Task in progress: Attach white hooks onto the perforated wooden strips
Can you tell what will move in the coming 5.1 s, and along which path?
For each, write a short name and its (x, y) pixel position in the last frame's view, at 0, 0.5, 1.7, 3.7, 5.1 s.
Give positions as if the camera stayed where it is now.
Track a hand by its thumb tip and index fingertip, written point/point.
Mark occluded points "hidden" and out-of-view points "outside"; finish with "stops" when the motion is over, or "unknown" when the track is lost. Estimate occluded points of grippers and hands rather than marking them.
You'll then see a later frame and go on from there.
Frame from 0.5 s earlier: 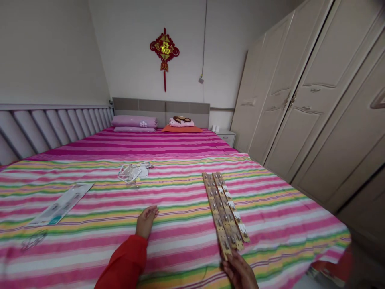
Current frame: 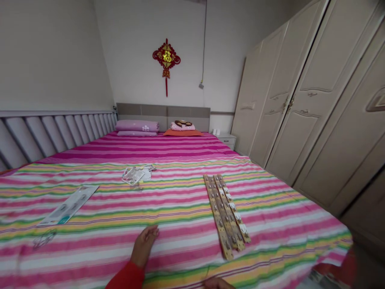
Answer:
perforated wooden strip: (216, 214) (216, 214) (216, 214) (170, 193) hidden
left hand: (158, 230)/(157, 226) (156, 282)/(150, 234) (150, 246)/(132, 219) (169, 223)/(160, 214) (123, 188)/(123, 188)

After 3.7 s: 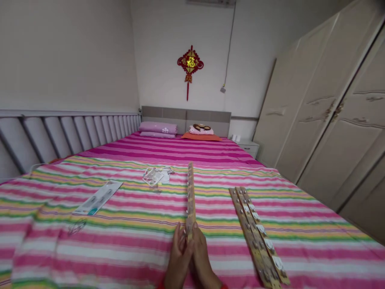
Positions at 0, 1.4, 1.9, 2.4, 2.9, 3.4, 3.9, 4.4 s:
perforated wooden strip: (191, 201) hidden (174, 214) (171, 211) stops
perforated wooden strip: (248, 232) (248, 232) (248, 232) (248, 232) (248, 232) (248, 232) (239, 228) (208, 224)
left hand: (189, 236)/(178, 222) (144, 188)/(144, 188) (164, 202)/(161, 199) (173, 218)/(171, 210) (190, 227)/(185, 217) (263, 251)/(261, 260) (251, 249)/(250, 253) (207, 241)/(209, 244)

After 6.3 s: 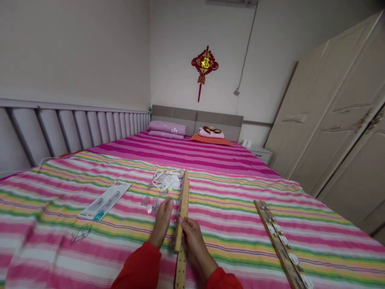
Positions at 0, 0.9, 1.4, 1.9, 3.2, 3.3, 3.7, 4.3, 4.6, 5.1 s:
perforated wooden strip: (182, 209) (180, 229) (181, 234) (208, 236) (195, 227) (194, 231) stops
perforated wooden strip: (275, 243) (275, 243) (275, 243) (275, 243) (282, 260) (282, 262) (279, 259) (249, 237) (215, 218) (177, 201)
clear adhesive hook: hidden hidden hidden hidden hidden hidden hidden (276, 272) (232, 245) hidden
left hand: (172, 201)/(172, 198) (174, 196)/(168, 190) (169, 194)/(171, 197) (174, 204)/(173, 199) (194, 260)/(197, 245) (194, 261)/(196, 245) (192, 258)/(196, 245) (197, 263)/(198, 246) (196, 251)/(192, 231) (181, 214)/(168, 207)
right hand: (179, 217)/(181, 226) (187, 266)/(181, 267) unknown

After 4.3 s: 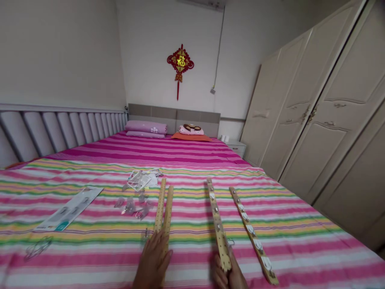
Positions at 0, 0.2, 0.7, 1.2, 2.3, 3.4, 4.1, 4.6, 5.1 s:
perforated wooden strip: (217, 220) (186, 209) (149, 199) (144, 196) (141, 190) (141, 201) (154, 194) (157, 194) (147, 187)
clear adhesive hook: (229, 242) (196, 228) hidden hidden (155, 207) (158, 222) (170, 214) (173, 214) (161, 207)
left hand: (168, 251)/(170, 236) (163, 239)/(162, 224) (151, 210)/(140, 206) (144, 206)/(144, 201) (140, 205)/(139, 203) (130, 191)/(136, 196) (130, 187)/(130, 185) unknown
right hand: (228, 244)/(219, 261) (196, 229)/(189, 245) unknown

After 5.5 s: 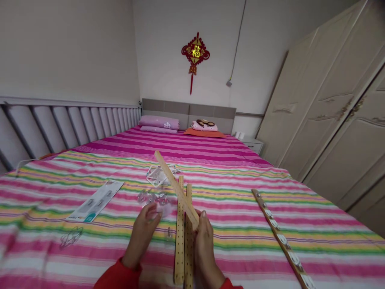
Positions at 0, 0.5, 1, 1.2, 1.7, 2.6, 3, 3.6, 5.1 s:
perforated wooden strip: (177, 189) (206, 226) (201, 228) (199, 229) (194, 227) stops
perforated wooden strip: (278, 234) (278, 234) (278, 234) (278, 234) (278, 234) (278, 234) (209, 207) (155, 197) (176, 230)
left hand: (161, 213)/(156, 206) outside/(190, 250) (190, 287)/(195, 257) (191, 286)/(195, 257) (187, 276)/(191, 255) (190, 280)/(193, 255) (182, 262)/(177, 236) (159, 210)/(152, 205) (148, 190)/(148, 188)
right hand: (203, 214)/(193, 212) (219, 254)/(207, 266) (213, 259)/(205, 252) (208, 258)/(200, 244) (266, 281)/(252, 278) (302, 271)/(297, 273) (232, 240)/(227, 241) (163, 223)/(158, 221) unknown

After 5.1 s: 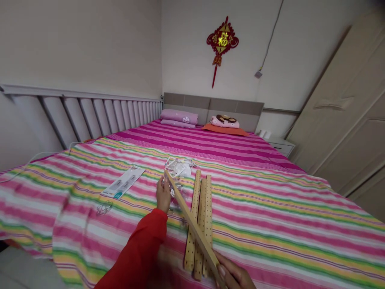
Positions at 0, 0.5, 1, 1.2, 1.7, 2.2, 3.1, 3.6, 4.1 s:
perforated wooden strip: (190, 220) (209, 222) (233, 226) (227, 226) (221, 228) (217, 224) stops
left hand: (167, 178)/(166, 176) (170, 180)/(170, 177) (177, 187)/(178, 179) (176, 191)/(177, 185) (176, 226)/(177, 220) (202, 268)/(198, 233) unknown

